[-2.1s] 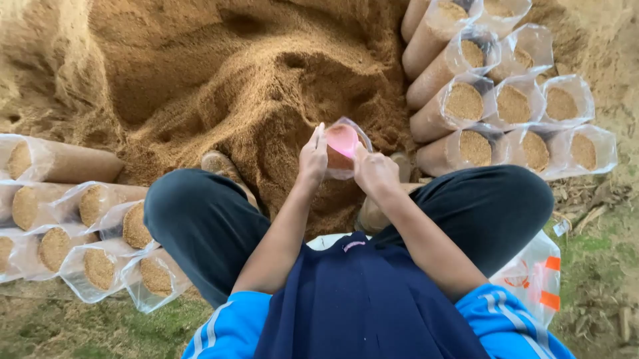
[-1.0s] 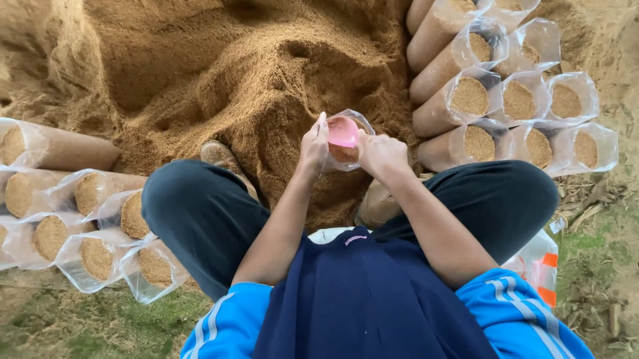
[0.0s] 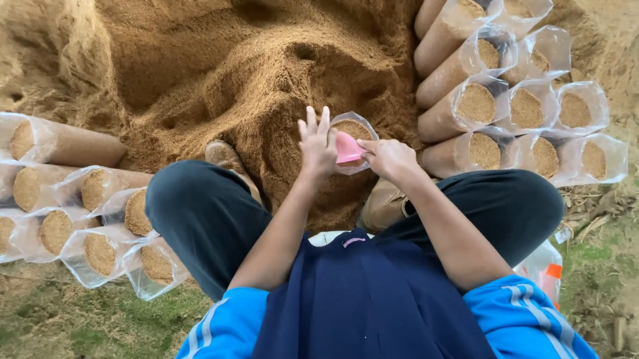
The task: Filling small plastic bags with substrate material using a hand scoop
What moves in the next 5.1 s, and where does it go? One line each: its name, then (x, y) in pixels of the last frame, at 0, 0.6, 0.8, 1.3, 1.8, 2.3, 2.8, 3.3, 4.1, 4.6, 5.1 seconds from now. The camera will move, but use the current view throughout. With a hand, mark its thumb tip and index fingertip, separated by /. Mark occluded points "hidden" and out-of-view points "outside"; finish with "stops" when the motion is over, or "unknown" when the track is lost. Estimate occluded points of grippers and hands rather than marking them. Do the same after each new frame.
pink plastic scoop: (347, 149) (347, 153) (347, 156) (357, 157) (362, 153) (353, 167) (360, 158) (354, 140) (348, 145) (357, 143) (348, 139)
left hand: (332, 129)/(327, 107) (338, 168)/(338, 167) (337, 170)/(337, 169) (352, 177)/(350, 174) (363, 175)/(360, 174) (357, 135)/(382, 126) (368, 134)/(378, 130) (327, 132)/(324, 122) (330, 129)/(329, 116) (333, 134)/(327, 122) (328, 134)/(323, 125)
right hand: (364, 154)/(360, 144) (368, 153)/(361, 146) (371, 156)/(363, 147) (381, 153)/(370, 151) (380, 136)/(374, 139) (366, 179)/(366, 170) (369, 179)/(372, 165) (364, 160)/(368, 160) (361, 174)/(364, 154) (369, 172)/(372, 157) (367, 170)/(367, 153)

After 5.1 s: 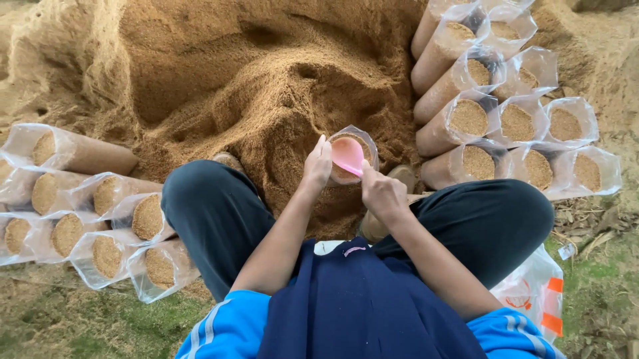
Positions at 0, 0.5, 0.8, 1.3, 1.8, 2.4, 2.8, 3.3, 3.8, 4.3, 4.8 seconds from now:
pink plastic scoop: (348, 156) (347, 157) (353, 163) (392, 112) (373, 125) (355, 137) stops
clear plastic bag packed with substrate: (350, 155) (353, 153) (352, 154) (353, 154) (349, 149) (186, 97) (121, 219) (125, 223) (161, 223) (180, 227) (172, 227)
left hand: (328, 144)/(324, 137) (333, 142)/(331, 134) (333, 142)/(331, 133) (343, 149)/(325, 137) (321, 141)/(324, 135) (127, 96)/(172, 109) (82, 224)/(98, 202) (104, 239)/(112, 221) (154, 240)/(158, 230) (175, 240)/(173, 233) (195, 252)/(201, 249)
right hand: (365, 179)/(365, 163) (361, 177)/(361, 162) (369, 187)/(370, 169) (398, 137)/(412, 113) (368, 132)/(373, 137) (215, 58)/(222, 68) (149, 175)/(175, 187) (150, 190)/(170, 187) (164, 184)/(174, 181) (155, 178)/(146, 174) (279, 153)/(275, 145)

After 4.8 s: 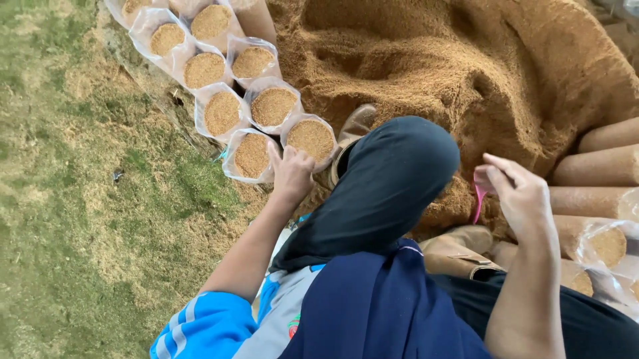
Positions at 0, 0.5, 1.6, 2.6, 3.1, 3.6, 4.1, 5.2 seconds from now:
clear plastic bag: hidden hidden hidden outside (638, 209) (531, 200) (520, 207) (525, 217)
left hand: (302, 170)/(307, 171) (352, 136)/(357, 116) (538, 181)/(530, 161) (530, 194)/(527, 177) (594, 265)/(611, 195) (535, 189)/(523, 201) (523, 195)/(532, 189) (543, 195)/(525, 206)
right hand: (489, 171)/(485, 158) outside outside outside (533, 220)/(557, 203) (539, 221)/(584, 215) (543, 227)/(552, 223) (552, 227)/(564, 220)

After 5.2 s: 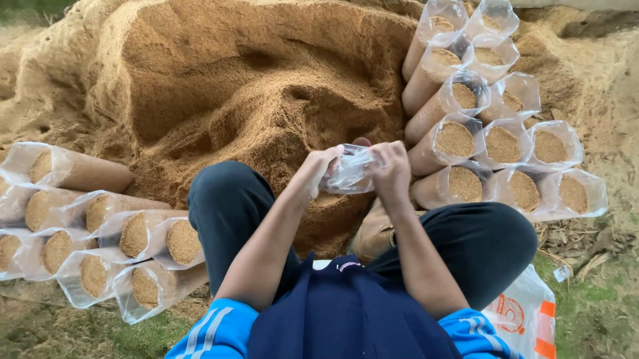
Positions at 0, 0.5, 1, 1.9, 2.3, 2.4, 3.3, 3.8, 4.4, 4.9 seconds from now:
pink plastic scoop: (361, 143) (361, 143) (361, 143) (331, 193) (317, 218) (315, 234) (314, 179) (304, 188) (289, 201) (323, 177)
clear plastic bag: (349, 170) (356, 126) (332, 103) (272, 62) (292, 74) (289, 72) (265, 66) (269, 64) (250, 57) (254, 78)
left hand: (343, 148)/(341, 163) (343, 123)/(335, 99) (324, 100)/(332, 66) (258, 90)/(239, 55) (272, 93)/(252, 60) (267, 93)/(246, 59) (249, 93)/(229, 60) (254, 96)/(234, 60) (237, 91)/(213, 46) (237, 98)/(230, 72)
right hand: (372, 161)/(371, 151) (369, 129)/(367, 122) (347, 127)/(337, 112) (351, 177)/(357, 175) (334, 223)/(333, 225) (338, 234)/(334, 235) (330, 187)/(330, 193) (307, 210)/(309, 215) (285, 194)/(285, 200) (316, 169)/(313, 174)

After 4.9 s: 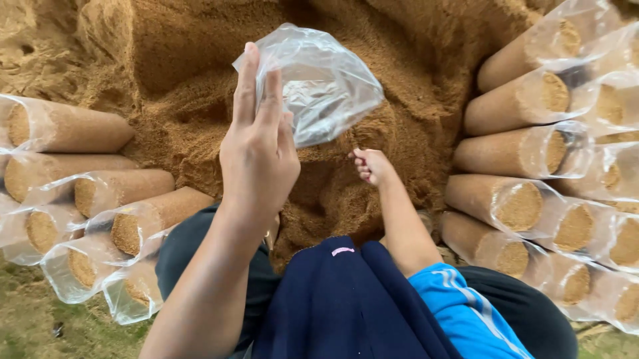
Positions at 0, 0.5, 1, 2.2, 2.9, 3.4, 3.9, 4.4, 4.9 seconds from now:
pink plastic scoop: (362, 161) (402, 138) hidden hidden (380, 107) (362, 114) (344, 120) stops
clear plastic bag: (315, 87) (287, 108) (286, 122) (319, 125) (322, 127) (319, 123) (306, 132) (316, 126) (304, 136)
left hand: (282, 115)/(276, 70) (279, 121)/(290, 86) (305, 128)/(302, 114) (338, 127)/(335, 104) (345, 131)/(330, 100) (343, 129)/(331, 96) (339, 129)/(326, 98) (339, 133)/(333, 101) (343, 134)/(329, 101)
right hand: (356, 150)/(352, 156) (417, 148)/(416, 149) (386, 148)/(384, 146) (393, 154)/(396, 148) (387, 134)/(389, 122) (389, 140)/(394, 133) (362, 145)/(364, 130) (393, 159)/(400, 155) (355, 147)/(358, 127)

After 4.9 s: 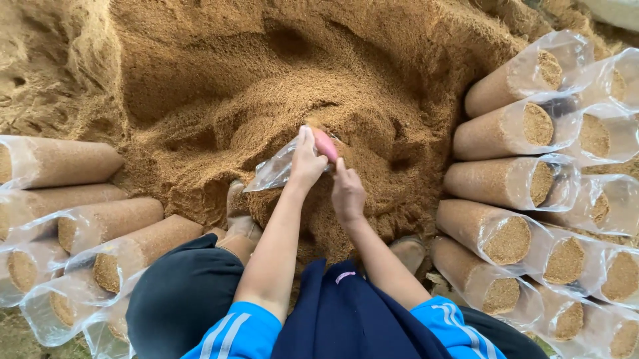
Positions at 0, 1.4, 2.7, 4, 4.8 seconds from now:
pink plastic scoop: (324, 146) (326, 123) (410, 144) stops
clear plastic bag: (285, 163) (302, 155) (343, 200) (359, 211) (361, 205)
left hand: (323, 161)/(309, 129) (320, 166)/(298, 128) (318, 204)/(318, 180) (351, 244)/(359, 219) (342, 243)/(353, 216)
right hand: (336, 173)/(338, 154) (344, 173)/(341, 151) (381, 194)/(381, 199) (347, 210)/(346, 201) (367, 198)/(366, 187)

